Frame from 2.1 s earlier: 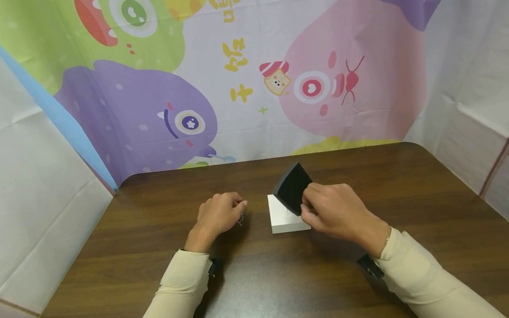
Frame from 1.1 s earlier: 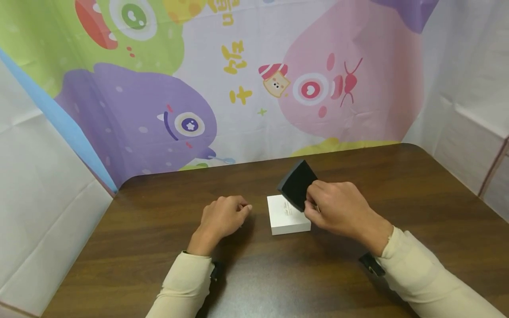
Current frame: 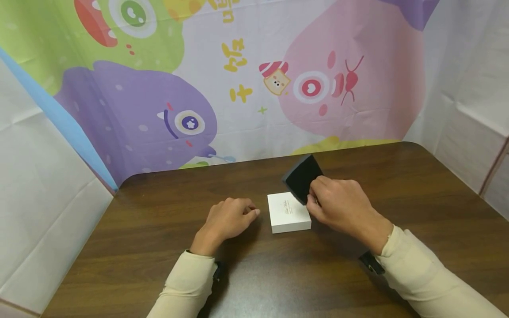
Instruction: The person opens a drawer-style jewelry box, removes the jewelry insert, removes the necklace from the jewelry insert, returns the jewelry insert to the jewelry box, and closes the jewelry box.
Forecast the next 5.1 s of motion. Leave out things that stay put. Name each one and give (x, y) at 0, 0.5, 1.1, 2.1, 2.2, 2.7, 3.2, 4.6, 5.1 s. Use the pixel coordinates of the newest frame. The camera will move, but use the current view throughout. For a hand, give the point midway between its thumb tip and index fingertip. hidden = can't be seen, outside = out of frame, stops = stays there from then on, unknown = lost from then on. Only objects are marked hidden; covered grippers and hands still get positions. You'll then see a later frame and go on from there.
black foam jewelry insert: (304, 178) (309, 176) (316, 173) (324, 176) (324, 176) (326, 178) (328, 180) (329, 188) (329, 189)
right hand: (311, 195) (315, 193) (321, 193) (327, 193) (327, 194) (329, 195) (332, 199) (331, 205) (331, 207)

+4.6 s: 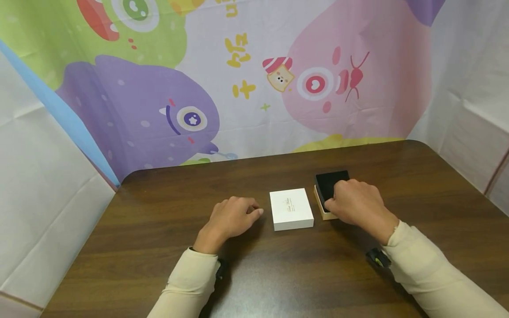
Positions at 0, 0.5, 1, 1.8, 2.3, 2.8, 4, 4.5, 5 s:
black foam jewelry insert: (332, 185) (332, 187) (332, 188) (332, 191) (333, 191) (332, 192) (327, 195) stops
right hand: (334, 204) (334, 205) (334, 206) (335, 207) (336, 205) (334, 207) (331, 203) (326, 196) (327, 197)

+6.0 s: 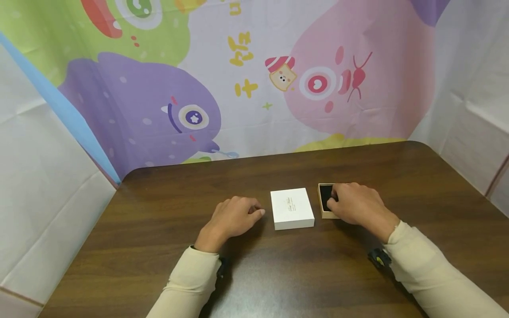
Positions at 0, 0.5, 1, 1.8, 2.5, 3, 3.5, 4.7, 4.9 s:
left hand: (261, 208) (261, 208) (261, 208) (261, 208) (262, 207) (266, 206) (268, 206) (273, 206) (274, 206)
right hand: (327, 200) (330, 197) (334, 198) (333, 196) (333, 194) (338, 193) (341, 191) stops

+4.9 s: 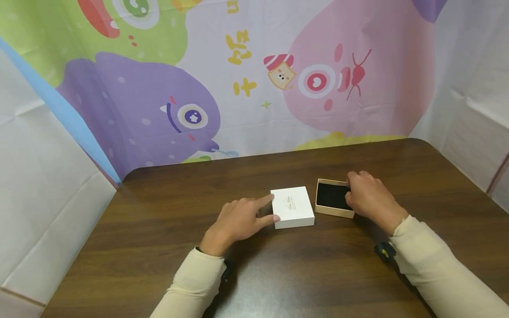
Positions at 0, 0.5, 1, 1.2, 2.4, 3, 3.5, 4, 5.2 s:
black foam jewelry insert: (333, 196) (330, 198) (329, 199) (327, 200) stops
tan cardboard drawer tray: (335, 199) (333, 200) (331, 202) (330, 202) (327, 204) stops
right hand: (343, 190) (340, 192) (335, 191) (334, 192) (329, 191) stops

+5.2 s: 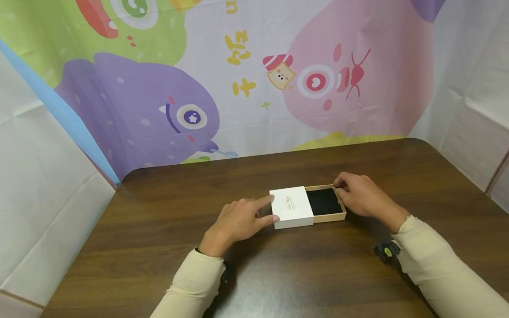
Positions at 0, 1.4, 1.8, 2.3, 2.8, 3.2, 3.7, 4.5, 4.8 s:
right hand: (329, 187) (323, 190) (321, 191) (319, 192) (318, 193) stops

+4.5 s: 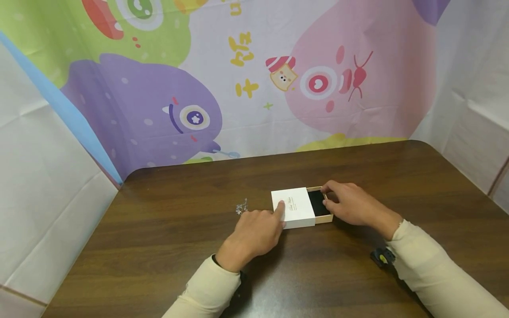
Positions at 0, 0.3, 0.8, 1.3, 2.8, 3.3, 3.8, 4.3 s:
right hand: (317, 195) (316, 195) (314, 195) (313, 195) (307, 201) unknown

